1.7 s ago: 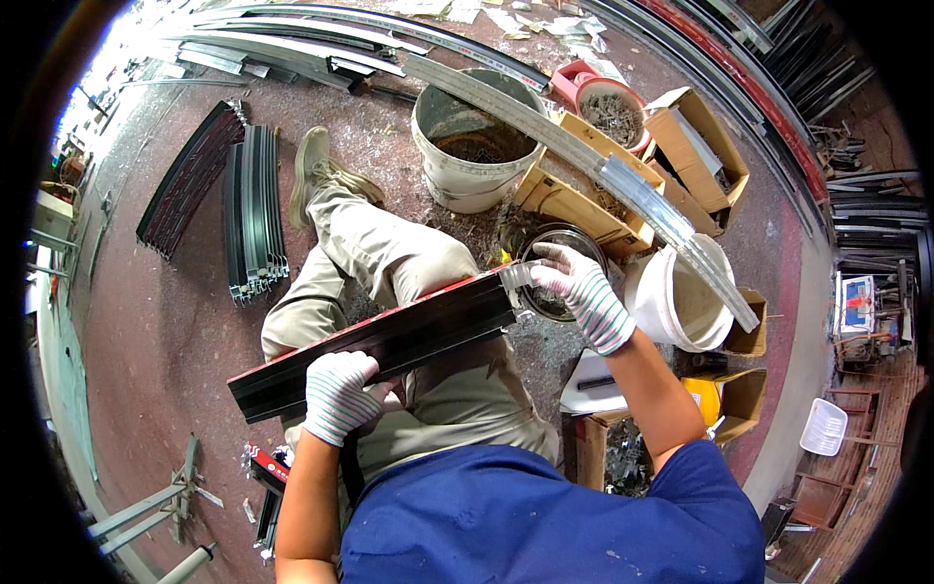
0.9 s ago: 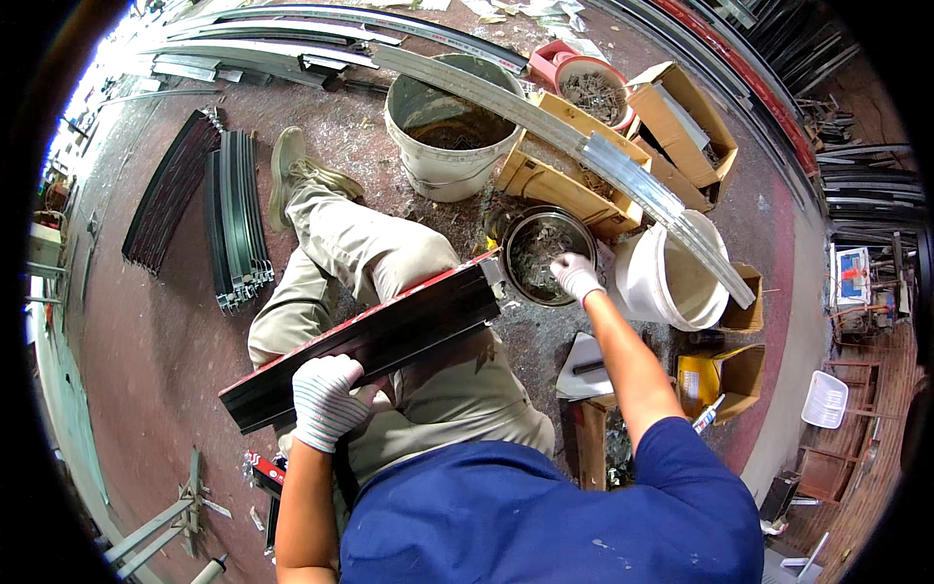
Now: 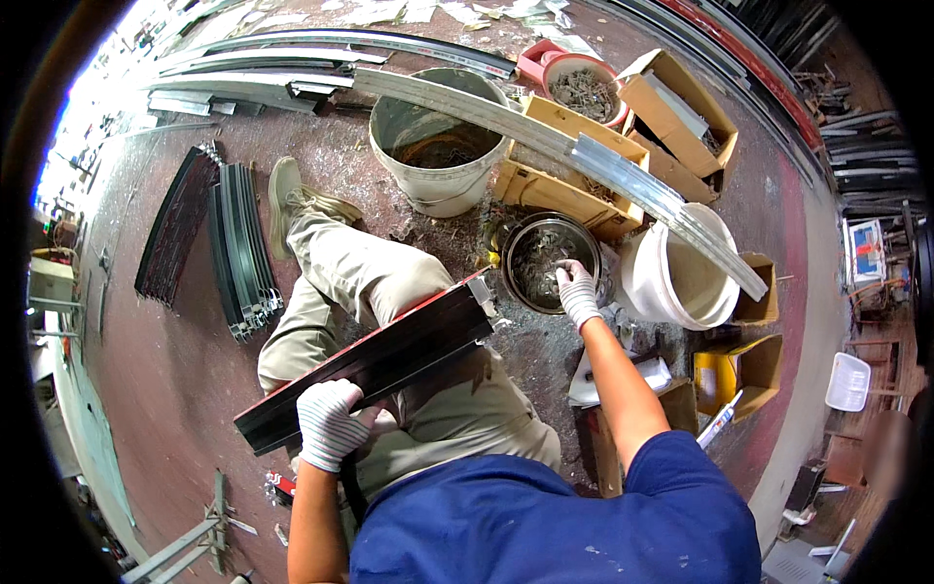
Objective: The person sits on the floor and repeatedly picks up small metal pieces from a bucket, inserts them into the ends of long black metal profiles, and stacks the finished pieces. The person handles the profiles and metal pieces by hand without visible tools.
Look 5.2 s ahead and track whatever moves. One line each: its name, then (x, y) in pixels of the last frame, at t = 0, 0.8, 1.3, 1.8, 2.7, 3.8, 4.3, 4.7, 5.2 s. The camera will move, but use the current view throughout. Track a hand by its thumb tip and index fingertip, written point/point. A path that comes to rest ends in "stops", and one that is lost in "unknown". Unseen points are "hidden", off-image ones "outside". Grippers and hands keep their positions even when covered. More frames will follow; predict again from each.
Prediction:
black metal profile with red film: (372, 365) (361, 357) (361, 353) (365, 351) (366, 346) (127, 425) (301, 365) (351, 357) (387, 348)
small dark metal clip: (562, 269) (479, 265) (470, 276) (468, 277) (468, 289) hidden hidden hidden hidden
left hand: (379, 407)/(355, 407) (345, 407)/(323, 406) (340, 401)/(315, 400) (341, 400)/(315, 400) (337, 389)/(319, 390) (101, 424)/(112, 427) (244, 375)/(258, 367) (333, 365)/(319, 352) (336, 349)/(330, 350)
right hand: (556, 268)/(556, 263) (488, 265)/(479, 264) (478, 270)/(469, 270) (476, 270)/(470, 271) (470, 295)/(461, 283) (474, 276)/(478, 237) (338, 338)/(315, 307) (387, 326)/(374, 305) (577, 250)/(580, 247)

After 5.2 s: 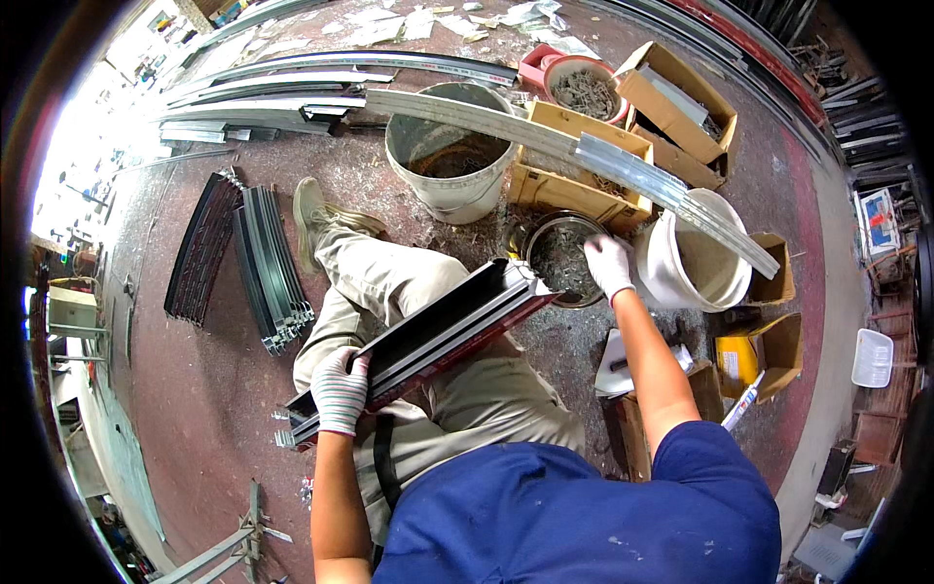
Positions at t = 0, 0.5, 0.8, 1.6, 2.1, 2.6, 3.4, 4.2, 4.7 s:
black metal profile with red film: (416, 347) (400, 360) (401, 361) (415, 350) (415, 345) (417, 347) (416, 346) (423, 350) (425, 349)
small dark metal clip: hidden hidden hidden (533, 247) (507, 253) (501, 253) (499, 255) hidden hidden
right hand: (590, 242)/(593, 240) (560, 283)/(566, 271) (576, 266)/(584, 264) (541, 248)/(532, 235) (514, 249)/(504, 241) (504, 253)/(496, 245) (506, 256)/(489, 245) (666, 211)/(684, 178) (675, 211)/(688, 183)

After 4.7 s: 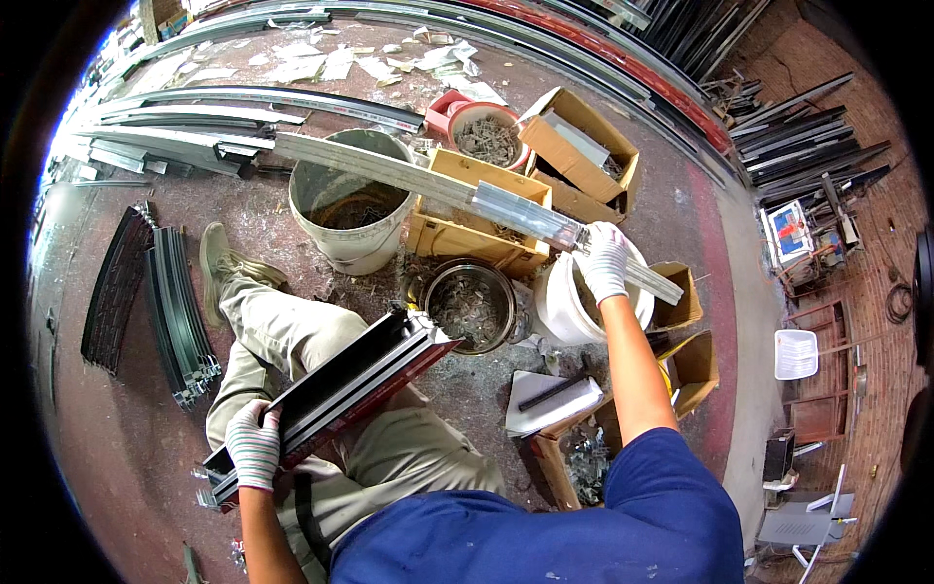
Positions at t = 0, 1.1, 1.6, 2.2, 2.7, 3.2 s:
silver corner bracket: (582, 238) (448, 311) (447, 311) (439, 309) (431, 305) (423, 306)
left hand: (274, 408)/(269, 411) (280, 429)/(266, 419) (278, 432)/(266, 421) (278, 429)/(265, 418) (276, 418)/(264, 414) (278, 413)/(268, 411)
right hand: (575, 253)/(588, 226) (461, 304)/(455, 302) (460, 302)/(455, 300) (452, 298)/(442, 308) (462, 311)/(454, 280) (481, 231)/(498, 208)

